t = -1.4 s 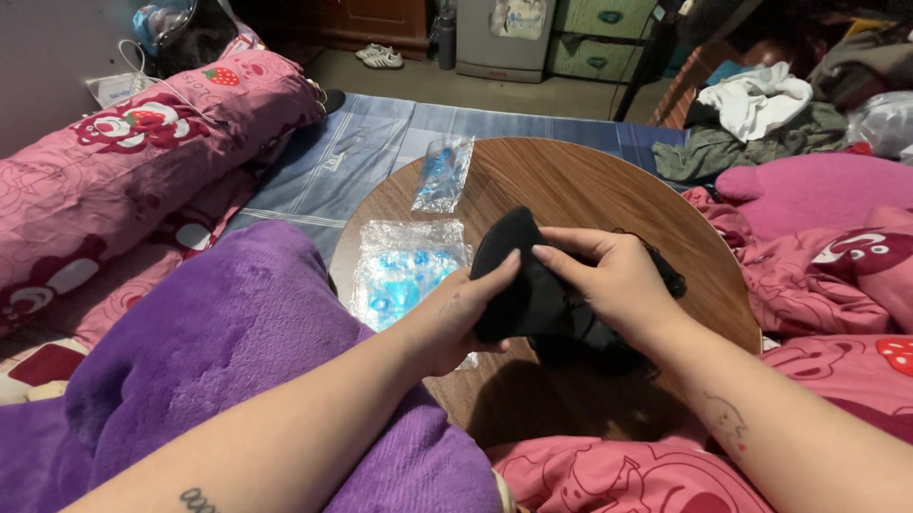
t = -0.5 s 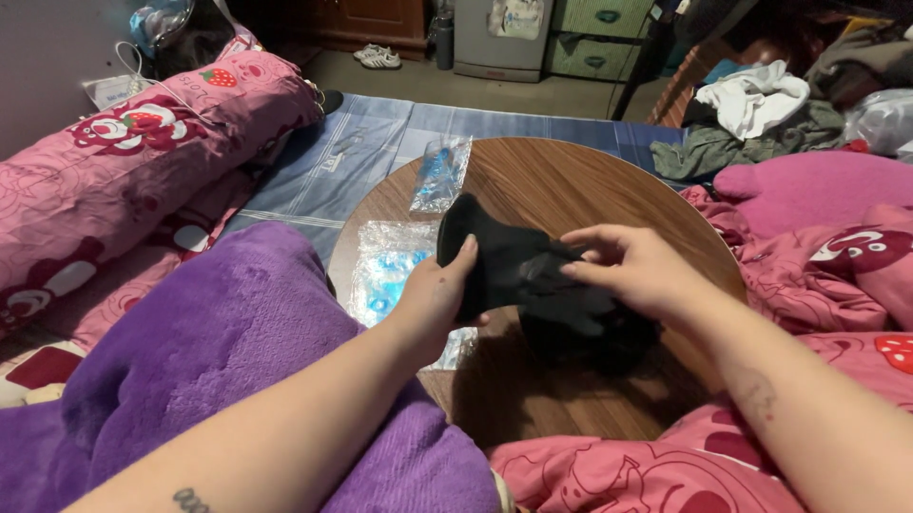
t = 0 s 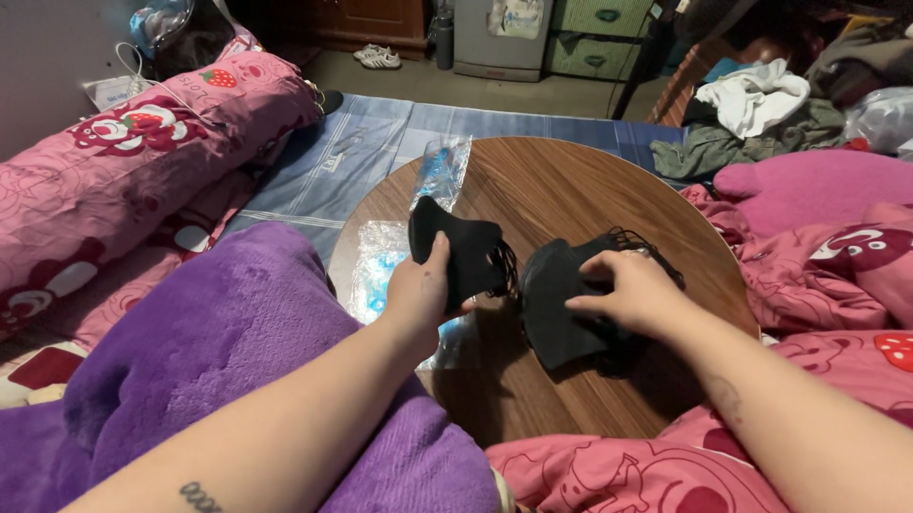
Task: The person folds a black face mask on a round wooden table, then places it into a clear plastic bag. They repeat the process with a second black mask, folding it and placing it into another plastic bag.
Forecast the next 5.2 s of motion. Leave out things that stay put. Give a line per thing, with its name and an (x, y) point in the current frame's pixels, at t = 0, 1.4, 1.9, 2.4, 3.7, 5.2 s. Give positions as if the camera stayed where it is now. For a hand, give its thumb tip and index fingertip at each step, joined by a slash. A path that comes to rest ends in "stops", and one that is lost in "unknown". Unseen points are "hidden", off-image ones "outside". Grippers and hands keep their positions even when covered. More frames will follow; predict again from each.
stack of black face masks: (461, 254) (473, 261) (483, 265) (514, 277) (526, 306) (491, 267)
black face mask: (565, 299) (574, 247) (526, 272) (521, 273) hidden hidden
black face mask: hidden (565, 322) hidden hidden hidden (568, 293)
left hand: (442, 231)/(450, 260) (462, 235)/(466, 266) (507, 236)/(516, 278) (465, 219)/(517, 269) (539, 280)/(526, 316) (482, 237)/(483, 266)
right hand: (570, 306)/(583, 273) (600, 215)/(603, 210) (541, 243)/(542, 228) (538, 247)/(542, 231) (528, 257)/(509, 233) (568, 314)/(580, 278)

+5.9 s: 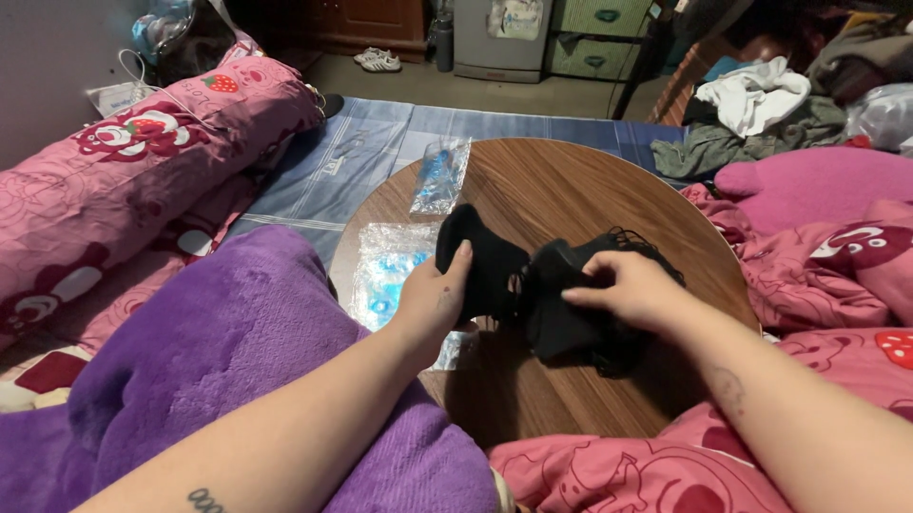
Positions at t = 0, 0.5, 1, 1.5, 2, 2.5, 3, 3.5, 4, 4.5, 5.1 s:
stack of black face masks: (482, 264) (479, 264) (503, 273) (515, 276) (518, 281) (524, 304) (504, 265) (479, 261) stops
black face mask: (569, 289) (567, 257) (516, 268) (519, 272) hidden hidden hidden hidden hidden hidden hidden
black face mask: hidden hidden hidden hidden hidden hidden (569, 302) (569, 302) (569, 302) (569, 294) (577, 280)
left hand: (472, 237)/(473, 269) (473, 231)/(475, 263) (460, 219)/(514, 260) (514, 239)/(520, 272) (519, 254)/(513, 283) (536, 282)/(523, 312) (494, 234)/(492, 265) (468, 230)/(468, 261) stops
right hand: (565, 298)/(581, 283) (587, 222)/(593, 219) (534, 261)/(538, 253) (532, 267)/(537, 257) (515, 258)/(518, 239) (517, 266)/(507, 237) (572, 287)/(564, 249) (572, 298)/(583, 270) (562, 317)/(580, 277) (564, 319)/(586, 292) (594, 251)/(606, 239)

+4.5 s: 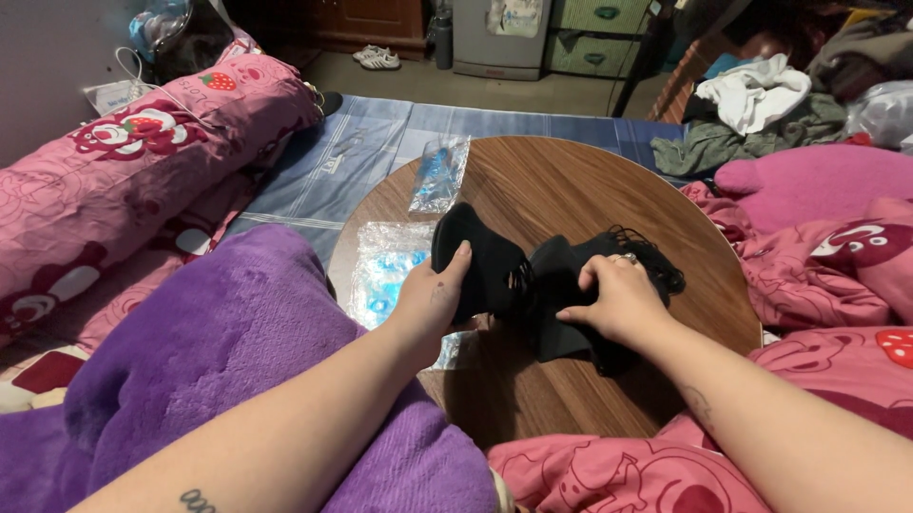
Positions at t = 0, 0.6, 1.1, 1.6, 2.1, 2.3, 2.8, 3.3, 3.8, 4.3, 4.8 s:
stack of black face masks: (481, 264) (479, 265) (479, 263) (503, 272) (513, 273) (519, 275) (525, 292) (518, 279) (476, 256) stops
black face mask: (568, 292) (576, 279) (544, 255) (510, 268) (515, 271) hidden hidden hidden hidden hidden hidden
left hand: (475, 231)/(469, 261) (472, 232)/(465, 261) (492, 231)/(490, 265) (450, 220)/(509, 254) (509, 234)/(516, 267) (517, 247)/(517, 273) (539, 276)/(521, 298) (527, 256)/(514, 292) (472, 228)/(473, 263) (464, 233)/(467, 267) (469, 231)/(465, 262)
right hand: (564, 317)/(585, 290) (593, 249)/(605, 237) (567, 226)/(572, 224) (535, 244)/(545, 243) (535, 246)/(545, 246) (535, 231)/(554, 212) (523, 248)/(529, 191) (523, 292)/(534, 202) (568, 298)/(576, 273) (569, 307)/(587, 276) (569, 308)/(582, 278)

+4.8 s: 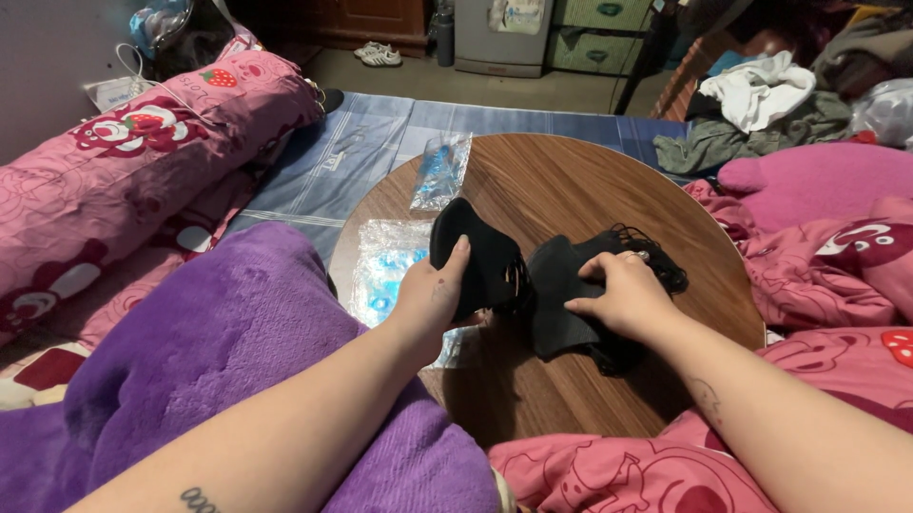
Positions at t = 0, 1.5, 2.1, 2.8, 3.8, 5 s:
stack of black face masks: (479, 258) (480, 258) (478, 259) (502, 271) (512, 278) (480, 251)
black face mask: (568, 292) (566, 289) (577, 250) (515, 266) hidden hidden
left hand: (470, 227)/(466, 259) (471, 227)/(467, 259) (469, 230)/(469, 260) (455, 210)/(511, 255) (520, 245)/(510, 279) (472, 218)/(476, 251)
right hand: (570, 306)/(583, 275) (572, 310)/(584, 282) (600, 223)/(618, 219) (537, 245)/(544, 243) (531, 254)/(532, 241) (561, 282)/(569, 261)

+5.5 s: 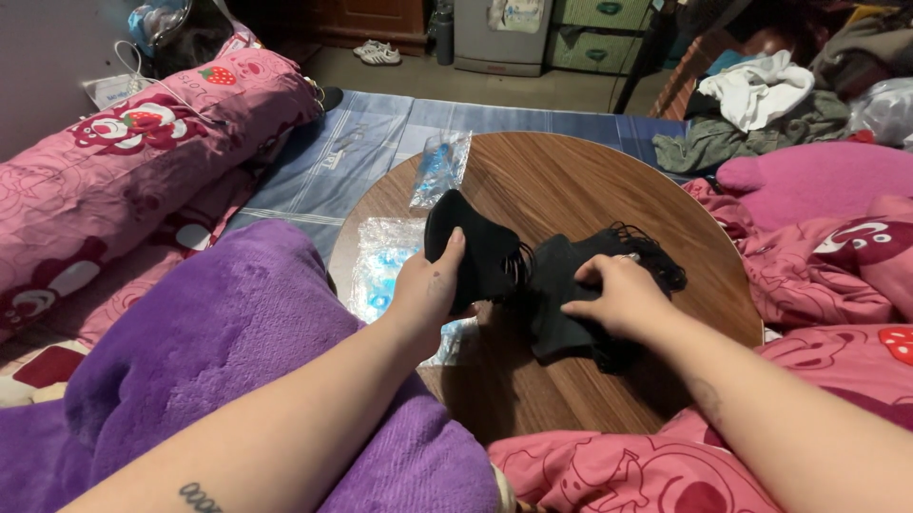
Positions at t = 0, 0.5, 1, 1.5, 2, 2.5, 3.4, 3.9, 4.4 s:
stack of black face masks: (475, 252) (476, 254) (477, 254) (483, 258) (503, 273) (520, 276) (531, 295) (523, 273) (526, 289)
black face mask: (568, 295) (566, 291) (572, 276) (566, 239) (526, 269) (522, 273) hidden hidden hidden
left hand: (464, 219)/(462, 250) (467, 221)/(464, 253) (467, 224)/(465, 254) (492, 228)/(487, 261) (477, 219)/(523, 264) (485, 204)/(526, 259) (545, 280)/(528, 298) (530, 251)/(523, 274) (546, 259)/(532, 283)
right hand: (568, 310)/(581, 280) (567, 315)/(578, 287) (572, 252)/(586, 245) (583, 209)/(588, 207) (532, 243)/(540, 242) (533, 246)/(543, 245) (529, 243)/(534, 187) (541, 299)/(535, 262) (530, 284)/(534, 257)

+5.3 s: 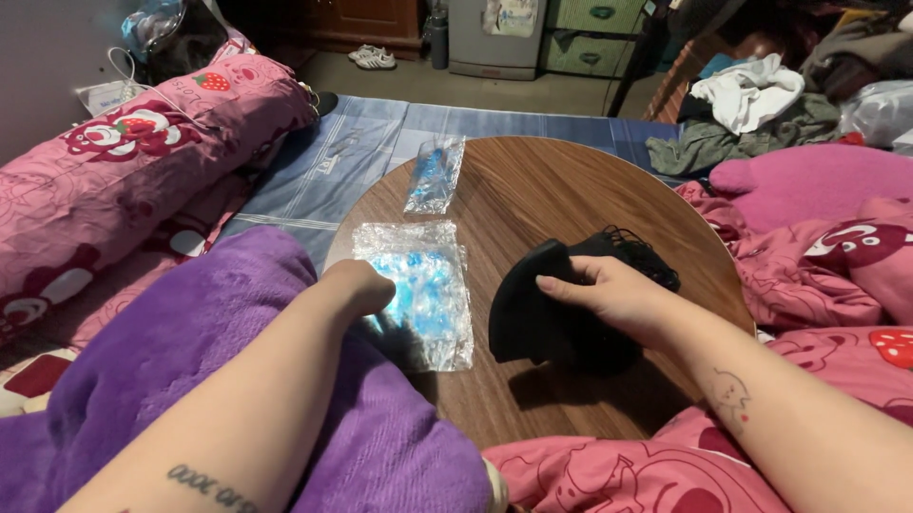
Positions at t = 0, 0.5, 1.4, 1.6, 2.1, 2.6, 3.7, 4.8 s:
stack of black face masks: (542, 306) (544, 309) (523, 303) (516, 288) (516, 294) (524, 294) (623, 226) (558, 301)
clear plastic bag with blue print: (414, 292) (437, 287) (432, 299) (424, 295) (430, 309) (429, 301) (535, 254) (464, 230)
stack of clear plastic bags: (414, 296) (437, 292) (442, 326) (441, 328) (431, 327) (432, 323) (416, 315) (416, 315)
left hand: (393, 285)/(367, 290) (395, 283)/(388, 287) (459, 272)/(460, 251) (482, 278)/(487, 263) (421, 296)/(422, 294) (384, 263)/(361, 254) (352, 257)/(298, 233) (394, 198)/(413, 191)
right hand: (526, 289)/(525, 290) (524, 293)/(523, 292) (537, 256)/(508, 279) (536, 239)/(499, 265) (526, 248)/(502, 268) (535, 242)/(510, 264) (649, 164)/(615, 166) (538, 266)/(541, 274)

